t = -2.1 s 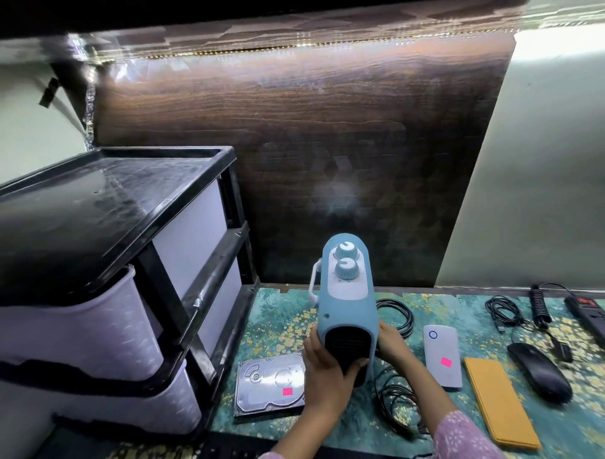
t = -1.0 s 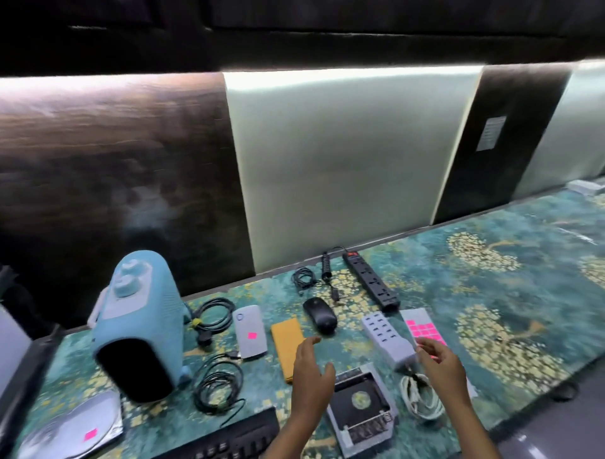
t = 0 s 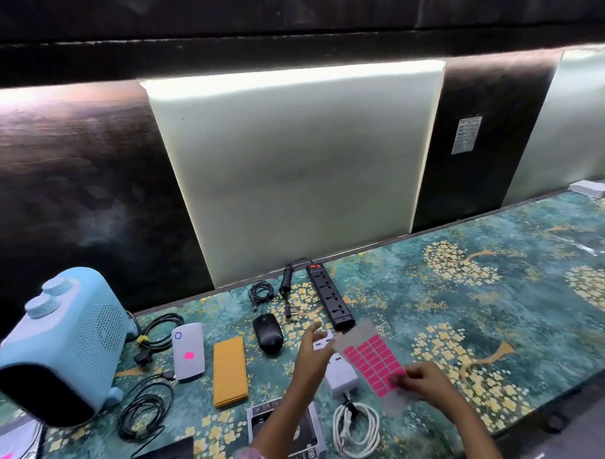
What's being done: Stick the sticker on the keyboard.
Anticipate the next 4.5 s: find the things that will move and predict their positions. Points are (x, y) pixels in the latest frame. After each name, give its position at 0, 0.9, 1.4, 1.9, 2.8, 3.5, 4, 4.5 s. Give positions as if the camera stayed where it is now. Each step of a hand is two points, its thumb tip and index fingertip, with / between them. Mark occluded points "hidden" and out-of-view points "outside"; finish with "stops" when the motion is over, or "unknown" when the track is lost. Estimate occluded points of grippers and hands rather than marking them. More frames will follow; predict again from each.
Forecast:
sheet of pink stickers: (374, 366) (352, 358) (363, 370) (372, 374) (346, 373) stops
black keyboard: (172, 451) (172, 451) (172, 451) (172, 451) (172, 451) (172, 451) outside (105, 457)
left hand: (340, 333)/(328, 323) (335, 342)/(341, 348) (332, 344)/(336, 349) (327, 335)/(332, 337) (198, 399)/(199, 395) outside outside outside
right hand: (387, 383)/(388, 383) (342, 361)/(337, 348) (342, 366)/(347, 356) (367, 348)/(387, 313) (311, 382)/(308, 355) outside outside outside

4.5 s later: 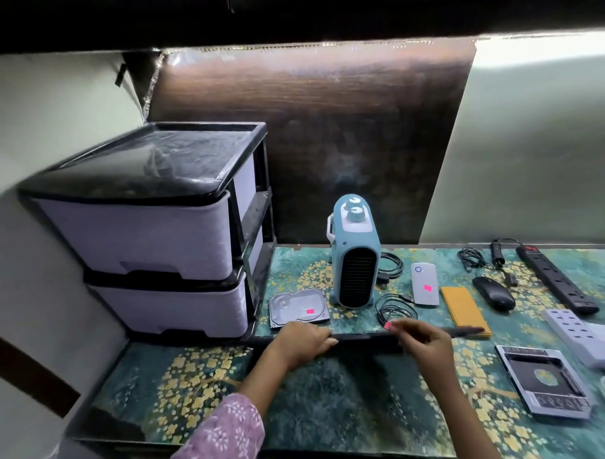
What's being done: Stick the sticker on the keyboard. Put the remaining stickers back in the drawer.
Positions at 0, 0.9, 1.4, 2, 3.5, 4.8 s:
sheet of pink stickers: outside outside outside outside outside (310, 300)
black keyboard: (364, 338) (357, 329) (362, 359) (360, 381) (365, 368) (365, 368)
small pink sticker: (388, 326) (372, 325) hidden hidden hidden hidden
left hand: (333, 337)/(320, 332) (332, 312)/(323, 312) (344, 379)/(323, 379) (350, 413)/(337, 395) (558, 315)/(562, 307) (252, 310)/(252, 303)
right hand: (388, 330)/(389, 326) (391, 332)/(406, 318) (381, 373)/(364, 357) (381, 402)/(373, 393) outside (304, 309)/(316, 289)

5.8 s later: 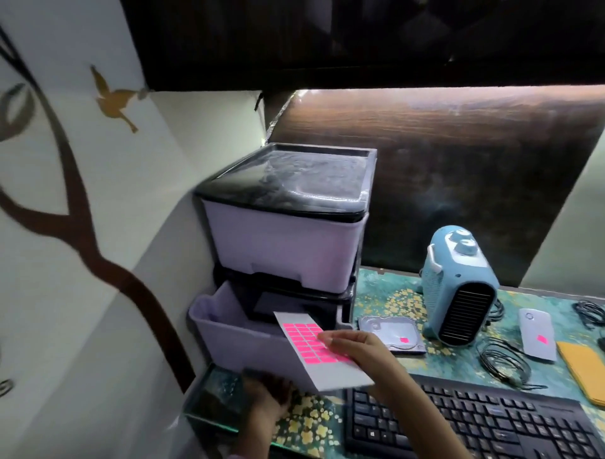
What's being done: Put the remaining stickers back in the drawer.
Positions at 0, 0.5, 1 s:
sheet of pink stickers: (317, 347) (286, 336) (285, 299)
lavender plastic drawer: (260, 343) (261, 376) (278, 328)
left hand: (249, 370)/(277, 365) (251, 389)/(267, 386) (274, 327)/(280, 328)
right hand: (322, 345)/(316, 344) (291, 330)/(291, 331) (350, 313)/(346, 307)

